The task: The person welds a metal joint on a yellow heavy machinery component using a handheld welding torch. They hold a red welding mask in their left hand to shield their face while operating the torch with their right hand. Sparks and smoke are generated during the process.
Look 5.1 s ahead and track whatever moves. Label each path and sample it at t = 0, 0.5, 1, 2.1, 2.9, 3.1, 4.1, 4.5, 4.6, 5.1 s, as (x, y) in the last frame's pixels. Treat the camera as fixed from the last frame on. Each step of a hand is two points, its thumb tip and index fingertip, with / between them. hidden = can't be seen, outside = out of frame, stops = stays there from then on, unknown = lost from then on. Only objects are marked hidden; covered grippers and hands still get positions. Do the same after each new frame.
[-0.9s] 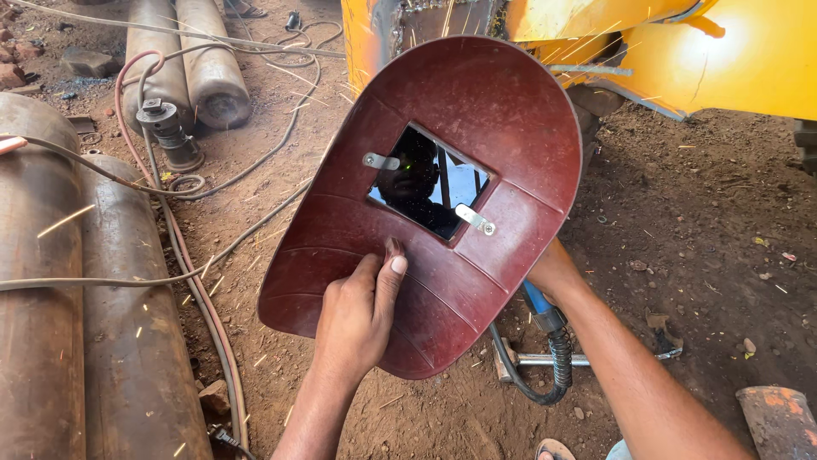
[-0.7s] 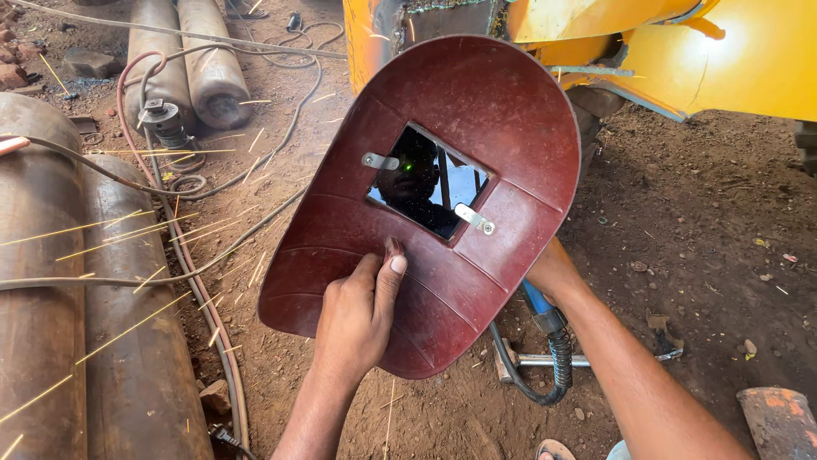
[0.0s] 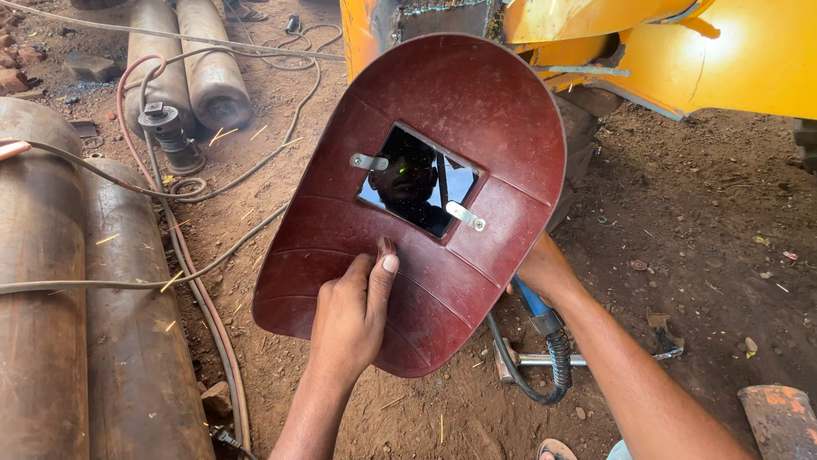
red welding mask: (415, 203) (415, 203) (413, 204) (364, 192) (151, 285) (156, 290) (176, 248) (184, 252) (178, 244) (197, 237)
blue-handled welding torch: (530, 295) (529, 295) (527, 296) (505, 276) (552, 263) (539, 236) (559, 273) (505, 236) (500, 256) (547, 283)
left hand: (388, 256)/(385, 284) (387, 256)/(383, 282) (387, 256)/(385, 283) (348, 237)/(342, 258) (160, 293)/(191, 324) (162, 298)/(194, 323) (189, 263)/(227, 288) (200, 273)/(234, 302) (193, 267)/(228, 295) (212, 258)/(246, 287)
right hand: (487, 247)/(488, 242) (487, 247)/(486, 246) (486, 249)/(487, 250) (480, 240)/(475, 245) (531, 253)/(542, 261) (509, 241)/(529, 239) (539, 283)/(542, 259) (516, 247)/(519, 233) (512, 275)/(509, 251) (533, 306)/(527, 273)

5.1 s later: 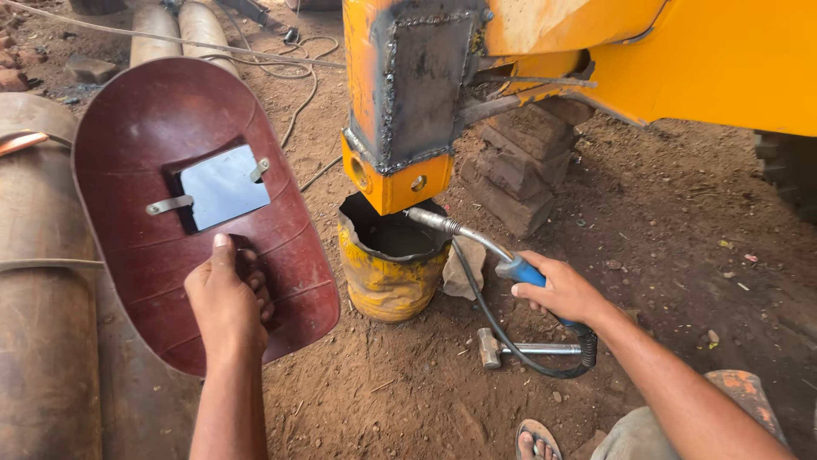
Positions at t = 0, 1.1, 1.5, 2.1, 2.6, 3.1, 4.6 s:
red welding mask: (207, 215) (218, 209) (211, 215) (226, 211) (243, 197) (247, 186) (410, 171)
blue-handled welding torch: (526, 272) (516, 267) (516, 265) (509, 252) (539, 224) (529, 226) (531, 240)
left hand: (219, 234)/(250, 263) (230, 231)/(257, 258) (223, 233)/(252, 260) (236, 232)/(264, 258) (254, 223)/(281, 250) (260, 217)/(289, 243) (391, 227)/(397, 246)
right hand: (513, 292)/(508, 263) (499, 277)/(498, 268) (501, 281)/(499, 265) (494, 256)/(488, 244) (531, 213)/(521, 210) (522, 209)/(510, 209) (519, 205)/(509, 207)

